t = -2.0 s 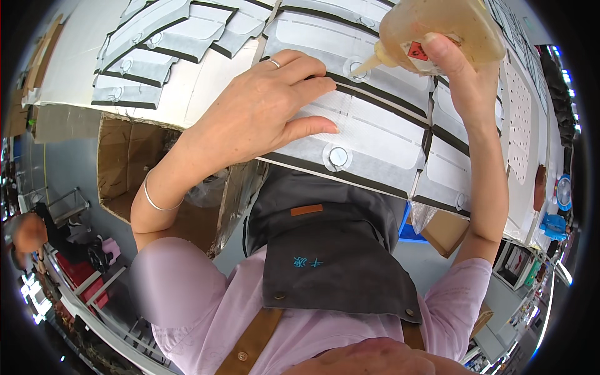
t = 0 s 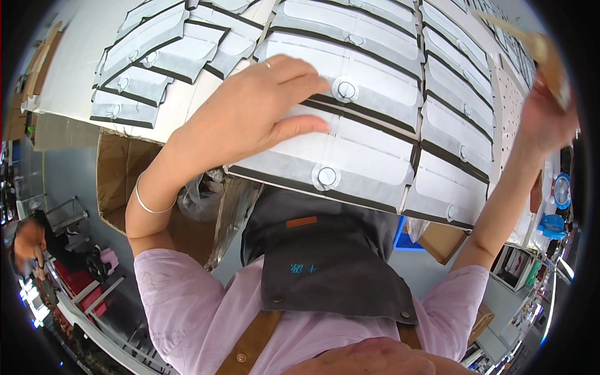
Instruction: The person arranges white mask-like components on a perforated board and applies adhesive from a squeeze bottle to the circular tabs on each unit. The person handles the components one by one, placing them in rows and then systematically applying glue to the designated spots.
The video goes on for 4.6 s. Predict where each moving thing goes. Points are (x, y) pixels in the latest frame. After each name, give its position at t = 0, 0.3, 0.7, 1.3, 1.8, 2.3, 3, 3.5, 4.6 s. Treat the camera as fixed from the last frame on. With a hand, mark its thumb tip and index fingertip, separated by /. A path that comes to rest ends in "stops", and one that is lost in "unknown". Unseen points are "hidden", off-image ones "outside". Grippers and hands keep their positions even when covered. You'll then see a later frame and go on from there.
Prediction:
translucent squeeze glue bottle with red label: (549, 67) (446, 9) (419, 2) (413, 2) (422, 9) (523, 24) outside outside outside
left hand: (315, 127)/(322, 85) (329, 73)/(328, 40) (330, 79)/(330, 45) (331, 78)/(330, 45) (330, 79)/(330, 44) (334, 60)/(330, 29) (346, 41)/(337, 10) stops

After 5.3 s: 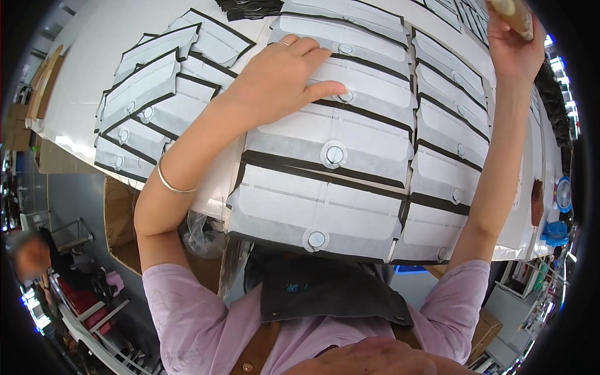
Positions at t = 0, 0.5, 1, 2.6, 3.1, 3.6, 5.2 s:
translucent squeeze glue bottle with red label: (513, 16) outside outside (375, 2) (542, 104) (482, 208) (515, 262)
left hand: (337, 90)/(325, 52) (346, 50)/(333, 24) (347, 54)/(333, 27) (344, 58)/(333, 26) (338, 52)/(324, 18) (352, 284)/(384, 233) (349, 302)/(375, 252)

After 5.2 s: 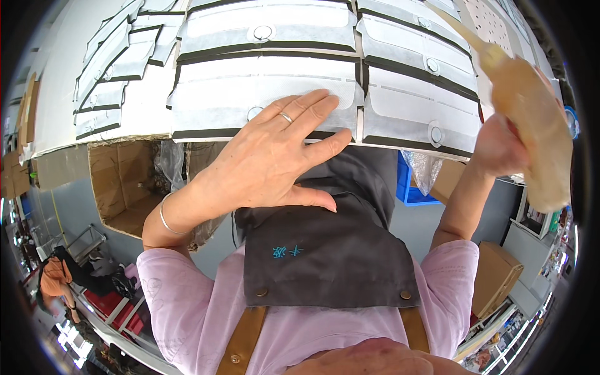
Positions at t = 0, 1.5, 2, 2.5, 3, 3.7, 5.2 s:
translucent squeeze glue bottle with red label: (532, 124) (482, 115) (480, 35) (444, 15) (438, 8) (485, 32) (477, 30)
left hand: (328, 208)/(344, 135) (349, 212)/(367, 152) (347, 145)/(346, 68) (340, 98)/(338, 46) (338, 101)/(339, 45) (344, 95)/(348, 44) (351, 129)/(363, 59)
right hand: (524, 148)/(536, 78) (467, 151)/(482, 68) (494, 41)/(485, 16) (443, 24)/(437, 3) (426, 17)/outside (504, 43)/(490, 19) (493, 41)/(481, 17)

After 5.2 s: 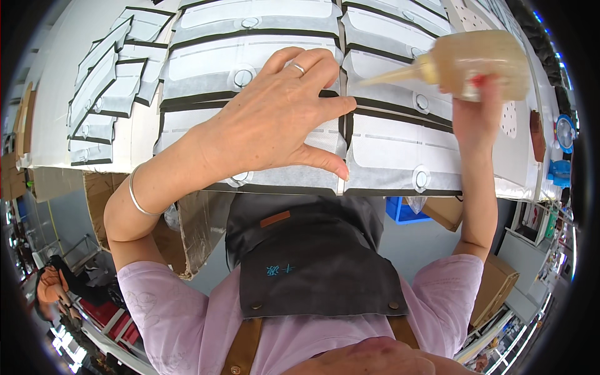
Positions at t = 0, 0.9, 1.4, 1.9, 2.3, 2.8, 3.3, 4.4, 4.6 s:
translucent squeeze glue bottle with red label: (476, 64) outside outside outside outside (430, 4) (432, 3) outside outside
left hand: (333, 180)/(349, 103) (315, 82)/(318, 32) (314, 88)/(317, 33) (313, 88)/(317, 32) (328, 92)/(336, 37) (335, 112)/(343, 46) (332, 114)/(343, 46) (315, 21)/outside (315, 27)/outside
right hand: (494, 79)/(482, 48) outside outside (510, 13)/outside outside (441, 1)/outside (438, 3)/outside outside outside

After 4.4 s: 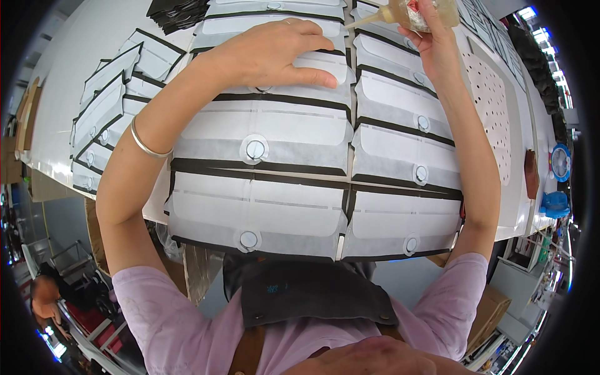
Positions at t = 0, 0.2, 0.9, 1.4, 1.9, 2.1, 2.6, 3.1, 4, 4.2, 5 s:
translucent squeeze glue bottle with red label: (420, 12) (414, 12) (412, 13) (485, 22) (428, 24) (432, 31) (429, 27) (418, 14) outside outside hidden
left hand: (328, 84)/(325, 47) (328, 90)/(326, 47) (328, 93)/(326, 46) (328, 92)/(330, 46) (349, 108)/(353, 62) (349, 111)/(352, 63) (350, 112)/(353, 64) (344, 23)/(328, 2) (334, 46)/(326, 14) (334, 47)/(327, 15) (350, 67)/(346, 23)
right hand: (428, 3)/outside (420, 4)/outside (409, 1)/outside (486, 8)/outside (431, 14)/(420, 9) (435, 20)/(424, 14) (431, 14)/(429, 8) unknown

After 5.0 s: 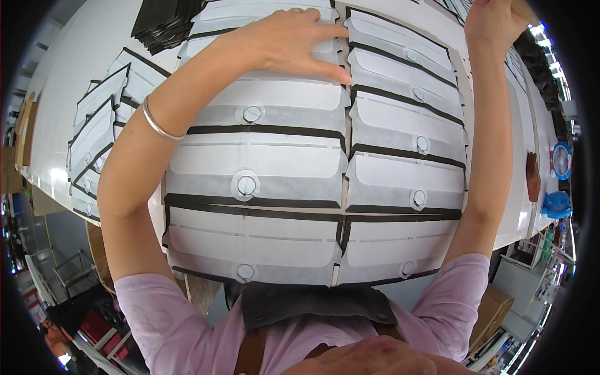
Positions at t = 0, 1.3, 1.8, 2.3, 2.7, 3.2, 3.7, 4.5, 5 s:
translucent squeeze glue bottle with red label: hidden (417, 14) (443, 14) (494, 109) (508, 191) (323, 231) (203, 248) (210, 245) (213, 183)
left hand: (343, 85)/(338, 34) (342, 91)/(335, 39) (344, 90)/(339, 39) (337, 58)/(330, 18) (202, 200)/(198, 130) (184, 267)/(177, 261) (190, 263)/(193, 252) (198, 263)/(194, 252) (216, 270)/(197, 255)

